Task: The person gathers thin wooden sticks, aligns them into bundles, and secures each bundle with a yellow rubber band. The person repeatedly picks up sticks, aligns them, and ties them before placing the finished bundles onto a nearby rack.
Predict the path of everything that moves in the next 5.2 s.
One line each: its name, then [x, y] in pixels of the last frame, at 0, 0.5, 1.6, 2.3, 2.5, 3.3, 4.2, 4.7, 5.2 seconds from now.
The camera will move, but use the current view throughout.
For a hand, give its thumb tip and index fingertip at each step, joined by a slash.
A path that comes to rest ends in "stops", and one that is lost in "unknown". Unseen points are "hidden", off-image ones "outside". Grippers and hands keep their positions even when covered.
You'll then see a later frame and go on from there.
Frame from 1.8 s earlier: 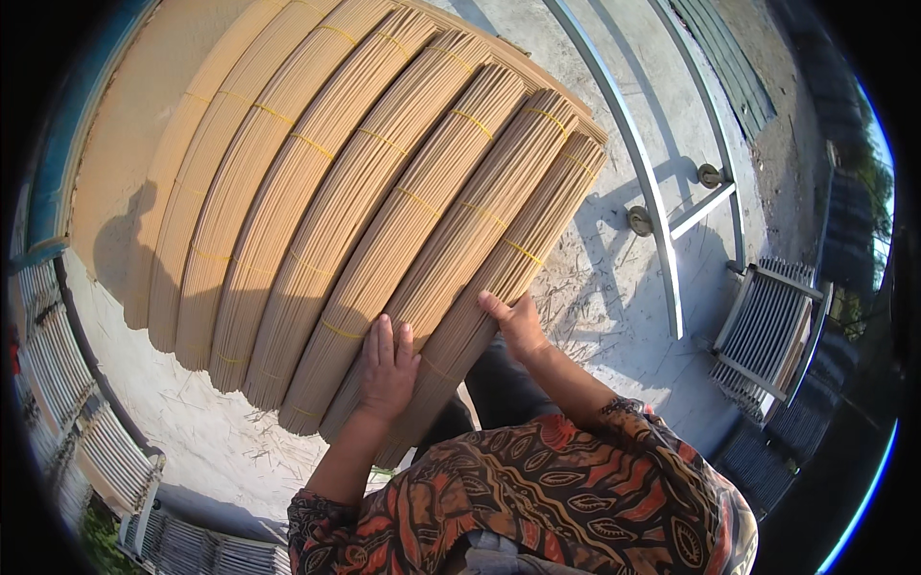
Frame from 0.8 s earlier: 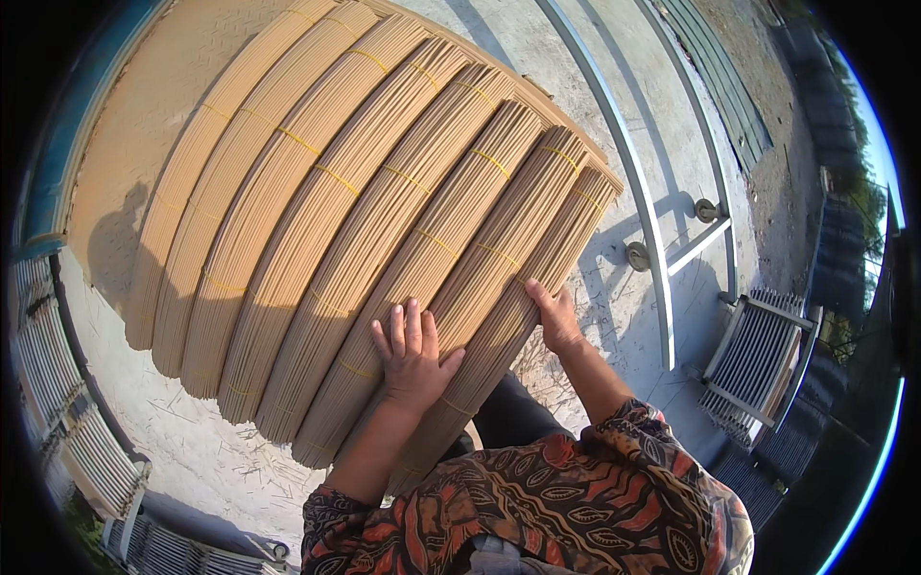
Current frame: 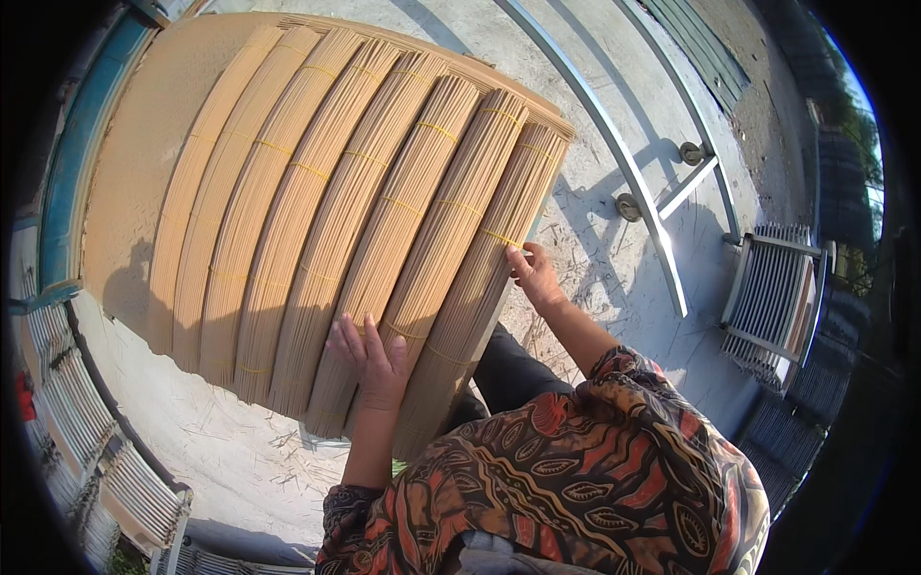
banded bundle of wooden sticks: [486, 273] [432, 278] stops
left hand: [396, 341]/[361, 320] [356, 433]/[370, 418] [338, 385]/[330, 379] [633, 243]/[629, 239] [680, 273]/[678, 271] [722, 358]/[717, 350] [777, 392]/[772, 389] [786, 364]/[781, 362] [791, 339]/[785, 338]
right hand: [506, 253]/[522, 249] [480, 349]/[481, 346] [610, 407]/[604, 408] [628, 441]/[625, 440] [622, 446]/[619, 445] [696, 444]/[689, 443] [751, 434]/[748, 434] [781, 393]/[779, 391] [797, 334]/[791, 335]

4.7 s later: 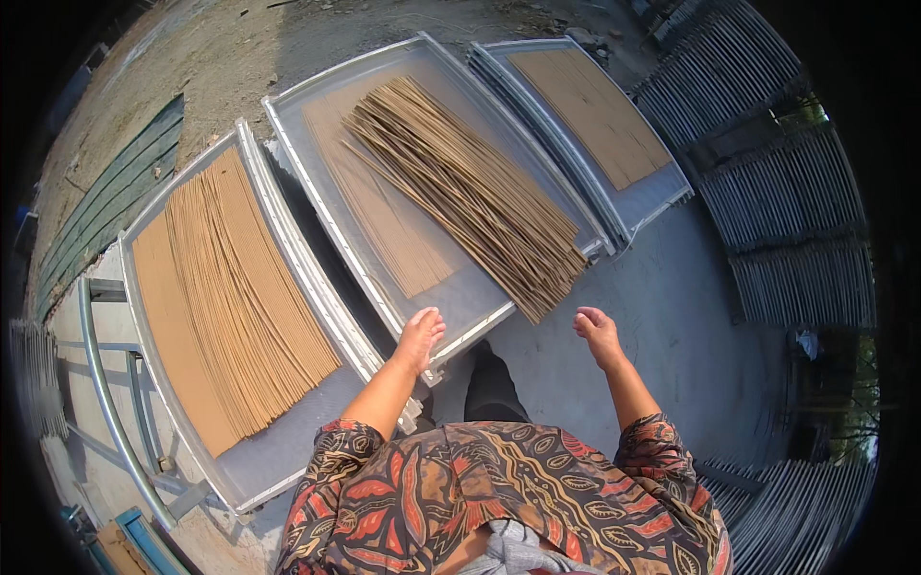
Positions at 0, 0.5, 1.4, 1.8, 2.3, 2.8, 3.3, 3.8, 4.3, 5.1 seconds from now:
bunch of thin wooden sticks: [463, 194] [465, 186] [426, 124] [216, 571] outside hidden hidden hidden hidden hidden
left hand: [436, 309]/[437, 310] [428, 210]/[434, 218] [447, 146]/[423, 148] [302, 571]/[234, 495] outside outside unknown
right hand: [577, 317]/[575, 311] [481, 143]/[482, 161] [466, 166]/[447, 145] [331, 547]/[244, 477] outside unknown

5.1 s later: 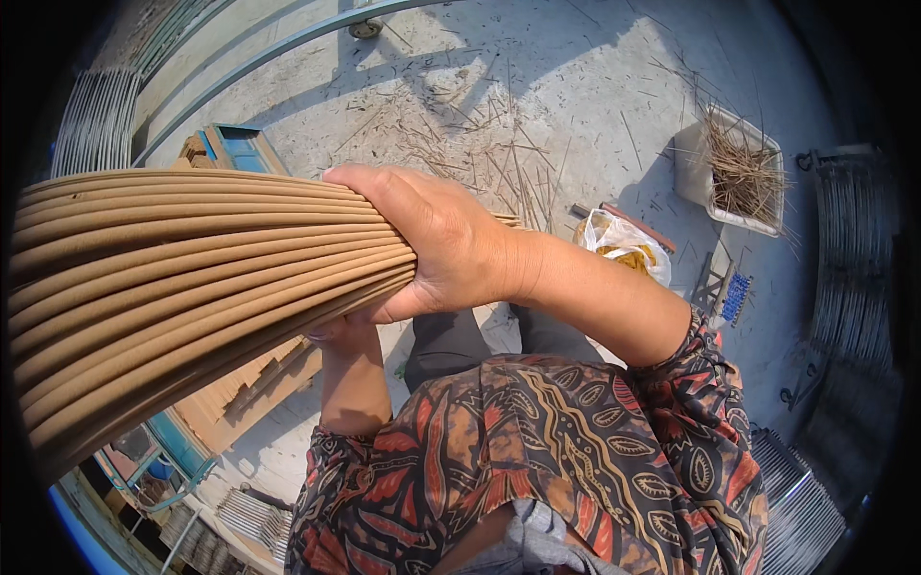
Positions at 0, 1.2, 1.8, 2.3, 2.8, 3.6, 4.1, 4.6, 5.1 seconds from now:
bunch of thin wooden sticks: [288, 259] [490, 217] [497, 288] [515, 287] [512, 299] [482, 318] [462, 324] stops
single thin wooden stick: hidden hidden hidden hidden hidden hidden [530, 330] [526, 301] [563, 266]
left hand: [278, 312]/[304, 197] [497, 244]/[492, 208] [485, 316]/[498, 281] [495, 316]/[499, 261] [496, 325]/[494, 280] [479, 276]/[507, 292] [429, 291]/[464, 293] [423, 290]/[459, 295] [418, 302]/[457, 305]
right hand: [373, 303]/[343, 163] [492, 250]/[519, 211] [478, 311]/[510, 271] [488, 310]/[494, 284] [489, 310]/[489, 288] [469, 334]/[511, 311] [460, 357]/[471, 307] [539, 330]/[539, 324] [575, 333]/[578, 329]

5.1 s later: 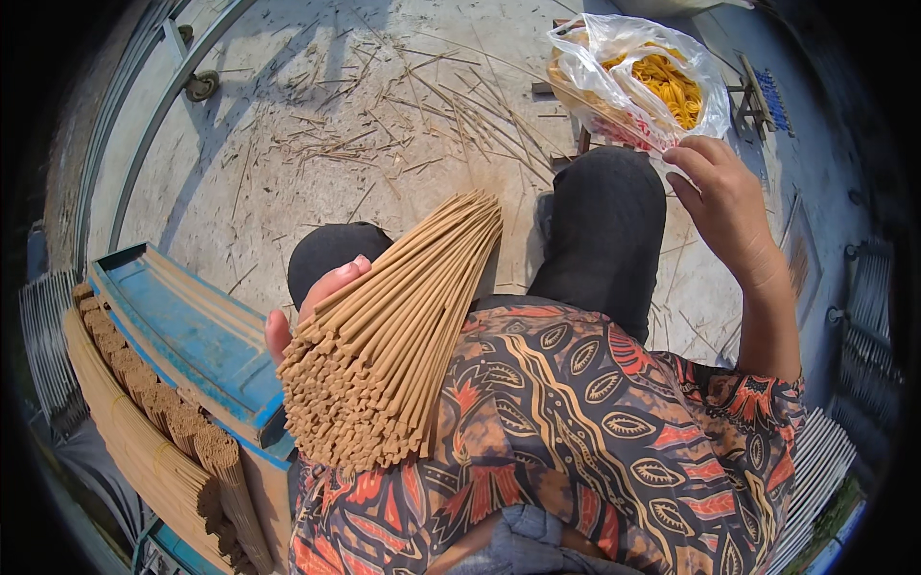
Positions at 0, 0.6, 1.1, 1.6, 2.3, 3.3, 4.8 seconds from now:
bunch of thin wooden sticks: [389, 331] [382, 329] [371, 348] [386, 340] [394, 332] [458, 168] [486, 156]
single bent wooden stick: hidden hidden [518, 256] [739, 91] hidden hidden hidden
left hand: [260, 331]/[333, 275] [268, 323]/[334, 260] [267, 339]/[326, 283] [275, 327]/[338, 276] [273, 311]/[348, 261] [530, 283]/[330, 107] [526, 288]/[412, 57]
right hand: [679, 185]/[678, 171] [478, 323]/[456, 309] [590, 260]/[606, 243] unknown

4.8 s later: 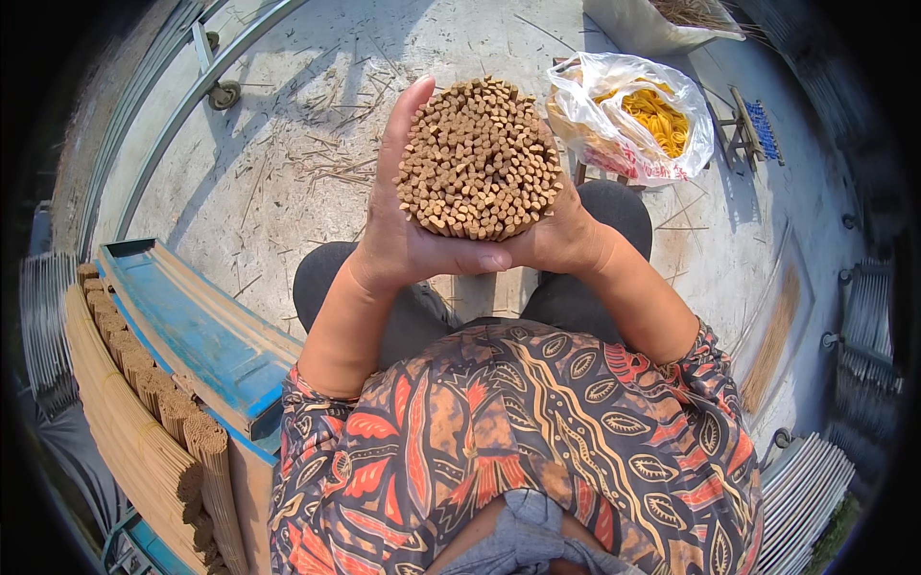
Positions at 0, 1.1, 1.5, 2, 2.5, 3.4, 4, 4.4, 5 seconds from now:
bunch of thin wooden sticks: [478, 165] [404, 301] [409, 294] [412, 297] [430, 317] [452, 307] [427, 229] [442, 236] [405, 279]
yellow rubber band: hidden hidden hidden [673, 113] [398, 212] [426, 184] [329, 319] [387, 286] [449, 254]
left hand: [511, 274]/[420, 81] [305, 258]/[376, 226] [299, 268]/[370, 237] [305, 271]/[369, 224] [401, 299]/[368, 199] [454, 328]/[416, 234] [337, 247]/[380, 221] [313, 245]/[347, 195] [444, 298]/[407, 224]
right hand: [469, 265]/[485, 107] [538, 168]/[551, 105] [661, 142]/[655, 135] [679, 114]/[680, 115] [423, 195]/[423, 182] [603, 152]/[436, 100] [405, 389]/[368, 360] [388, 389]/[375, 363] [634, 70]/[625, 58]

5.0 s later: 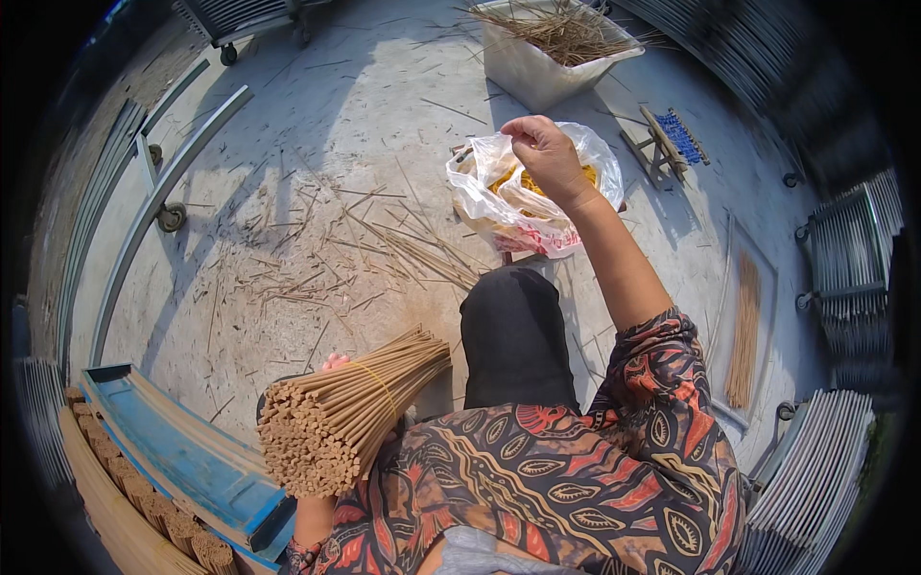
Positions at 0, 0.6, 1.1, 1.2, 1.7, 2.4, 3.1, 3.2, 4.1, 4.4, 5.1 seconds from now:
bunch of thin wooden sticks: [345, 410] [340, 379] [341, 396] [349, 396] [355, 390] [367, 302] [331, 365] [334, 365] [334, 371] [331, 375] [322, 390]
yellow rubber band: [377, 381] [393, 369] hidden hidden hidden hidden hidden hidden hidden hidden hidden
yellow rubber band: hidden [555, 166] [299, 317] [302, 319] [319, 330] hidden hidden hidden [395, 351] [392, 357] hidden
yellow rubber band: hidden hidden hidden hidden hidden hidden hidden hidden hidden [554, 184] [381, 261]
left hand: [381, 419]/[337, 362] [371, 445]/[319, 346] [373, 469]/[298, 322] [381, 463]/[315, 330] [366, 459]/[333, 338] [379, 381]/[333, 315] [380, 417]/[365, 330] [409, 396]/[393, 343] [330, 446]/[277, 317] [334, 447]/[286, 322] [343, 467]/[255, 303]
right hand: [515, 153]/[504, 143] [556, 166]/[556, 164] [313, 314]/[301, 305] [314, 306]/[302, 300] [397, 254]/[318, 237] [365, 456]/[334, 445] [373, 442]/[341, 307] [389, 418]/[361, 322] [548, 189]/[550, 181] [556, 182]/[557, 180] [399, 250]/[396, 239]

